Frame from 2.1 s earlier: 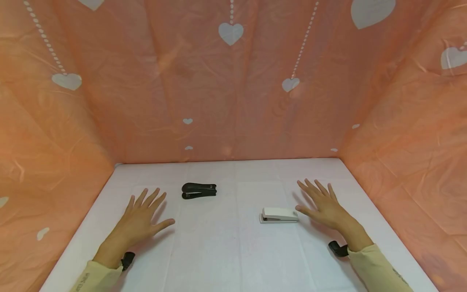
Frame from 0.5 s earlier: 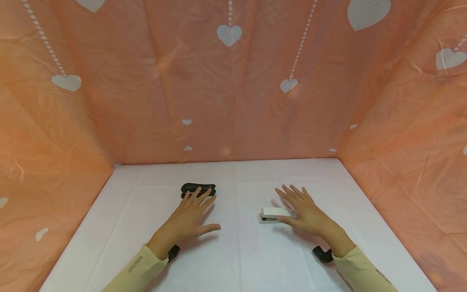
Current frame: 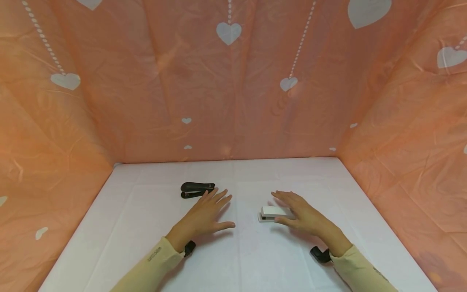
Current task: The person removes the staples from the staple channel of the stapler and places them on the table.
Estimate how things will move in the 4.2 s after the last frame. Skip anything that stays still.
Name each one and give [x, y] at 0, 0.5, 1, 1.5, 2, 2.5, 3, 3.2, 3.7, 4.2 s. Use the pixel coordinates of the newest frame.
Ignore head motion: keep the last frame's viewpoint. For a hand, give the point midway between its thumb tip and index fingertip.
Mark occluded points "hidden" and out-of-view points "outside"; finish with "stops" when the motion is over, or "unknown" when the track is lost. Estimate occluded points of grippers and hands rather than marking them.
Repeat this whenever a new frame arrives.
left hand: [230, 211] [245, 212] [253, 212] [257, 220] stops
right hand: [271, 206] [270, 211] [270, 214] [269, 214] [267, 214] [267, 217] [267, 216] [267, 216] [269, 215] [272, 210]

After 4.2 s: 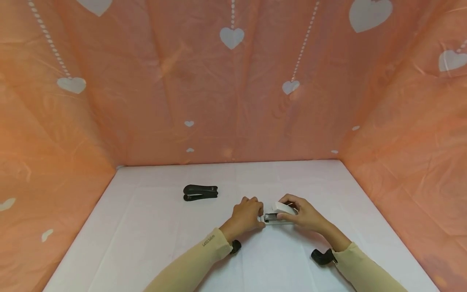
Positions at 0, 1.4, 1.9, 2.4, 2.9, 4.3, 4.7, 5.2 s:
right hand: [275, 213] [298, 202] [310, 203] [315, 207] [316, 211] [282, 215] [276, 219] [275, 220]

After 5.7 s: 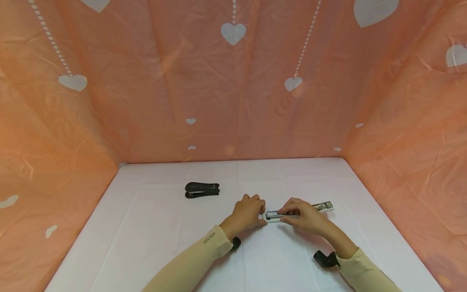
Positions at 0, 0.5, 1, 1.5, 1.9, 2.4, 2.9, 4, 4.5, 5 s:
silver strip of staples: [273, 213] [273, 213] [272, 213] [271, 212] [271, 212] [273, 211] [276, 217] [280, 228] stops
right hand: [277, 218] [277, 216] [275, 213] [273, 213] [271, 212] [275, 211] [278, 218] [280, 229] stops

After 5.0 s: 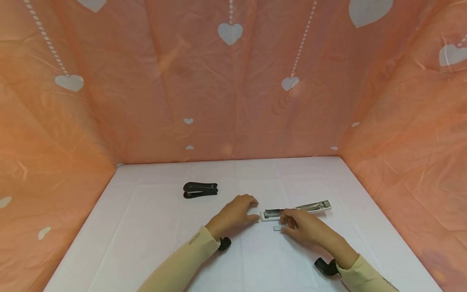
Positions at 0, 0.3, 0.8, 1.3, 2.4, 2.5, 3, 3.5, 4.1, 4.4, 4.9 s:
left hand: [255, 213] [245, 207] [217, 196] [185, 187] [183, 193] [183, 193] stops
right hand: [278, 228] [271, 220] [257, 208] [239, 198] [198, 188] [197, 187] [190, 185] stops

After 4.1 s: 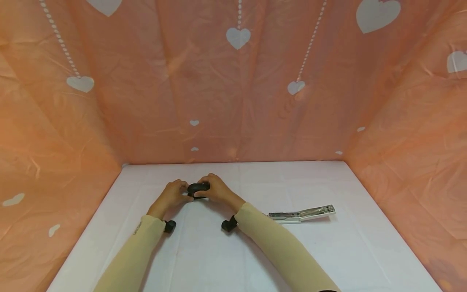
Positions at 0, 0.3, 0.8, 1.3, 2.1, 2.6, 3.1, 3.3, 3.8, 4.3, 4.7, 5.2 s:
black stapler: [199, 188] [200, 188] [201, 186] [203, 192] [208, 192] [208, 192] [209, 192] [209, 192] [208, 192] stops
right hand: [192, 191] [193, 190] [193, 187] [200, 183] [217, 178] [226, 179] [232, 183] [234, 184] [230, 182] [216, 181] [202, 189] [196, 194]

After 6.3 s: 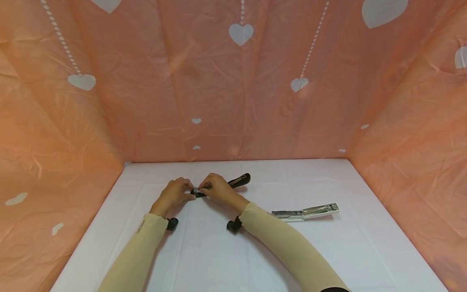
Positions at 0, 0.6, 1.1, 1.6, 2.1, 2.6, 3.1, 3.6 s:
silver strip of staples: [197, 190] [197, 189] [196, 189] [197, 188] [199, 189] [203, 199] [206, 203] [209, 204]
right hand: [196, 191] [194, 190] [193, 189] [193, 189] [198, 187] [201, 197] [203, 203] [206, 205]

